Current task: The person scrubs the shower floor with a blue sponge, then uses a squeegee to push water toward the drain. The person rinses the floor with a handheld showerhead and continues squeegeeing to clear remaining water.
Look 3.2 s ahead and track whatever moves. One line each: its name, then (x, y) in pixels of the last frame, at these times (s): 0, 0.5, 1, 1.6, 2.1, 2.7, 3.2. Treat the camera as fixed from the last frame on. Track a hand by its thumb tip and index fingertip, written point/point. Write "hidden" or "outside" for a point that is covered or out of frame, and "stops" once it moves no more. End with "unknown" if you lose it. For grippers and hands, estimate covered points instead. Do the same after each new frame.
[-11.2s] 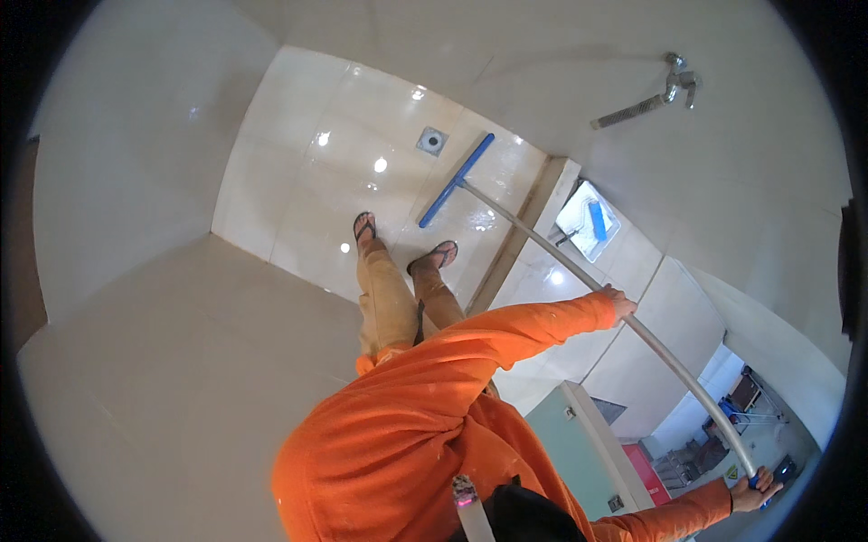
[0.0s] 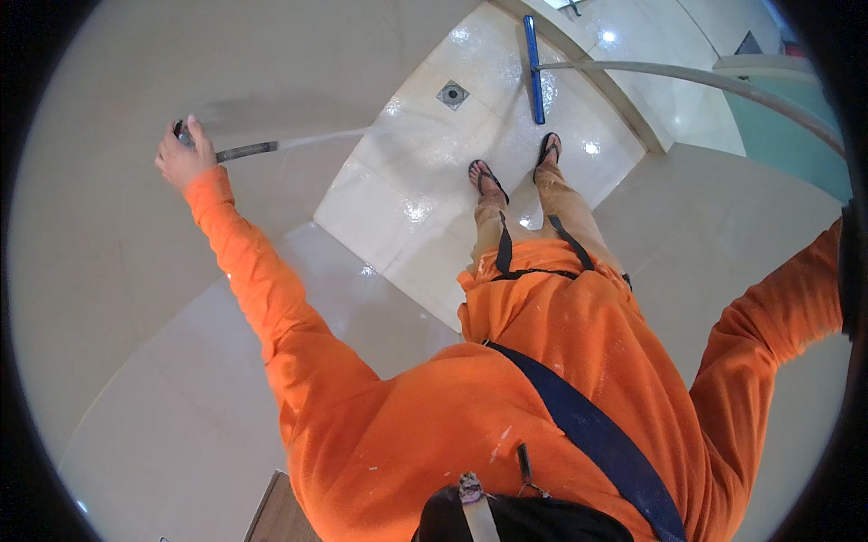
long-handled blue floor squeegee: hidden (572, 67) (516, 186) (373, 241) (381, 235) (401, 206) (401, 206)
chrome tap handle: (182, 131) (175, 157) stops
left hand: (191, 119)/(179, 126) (154, 164)/(174, 161) (473, 43)/(446, 37) (243, 375)/(255, 368) (262, 364)/(267, 371) (577, 172)/(573, 168) (553, 149)/(542, 152)

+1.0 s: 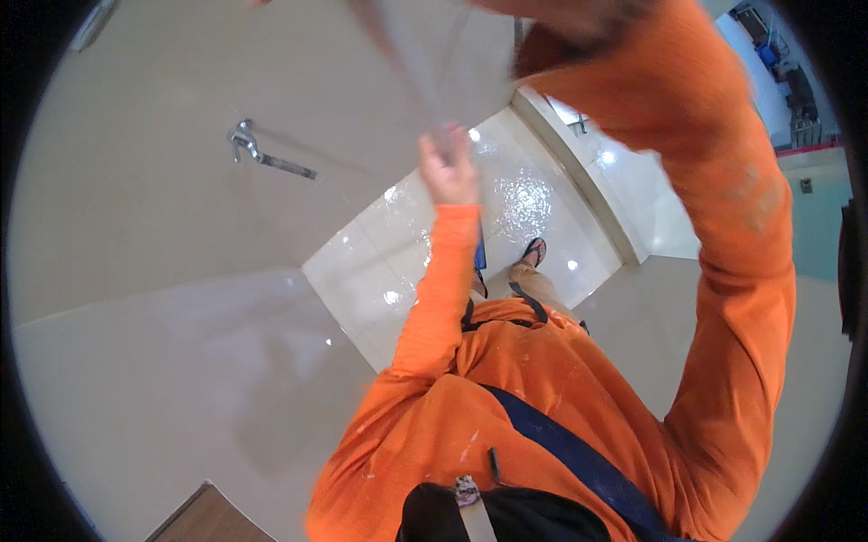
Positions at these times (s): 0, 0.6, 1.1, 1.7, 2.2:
long-handled blue floor squeegee: (479, 244) (356, 294) (364, 292) (389, 270) (389, 270)
left hand: (467, 133)/(453, 126) (206, 357)/(218, 358) (226, 357)/(227, 367) (544, 263)/(542, 261) (526, 240)/(518, 243)
right hand: (122, 22)/outside (692, 203)/(669, 169) (790, 464)/(774, 446) (844, 289)/(831, 271) (779, 178)/(768, 177)

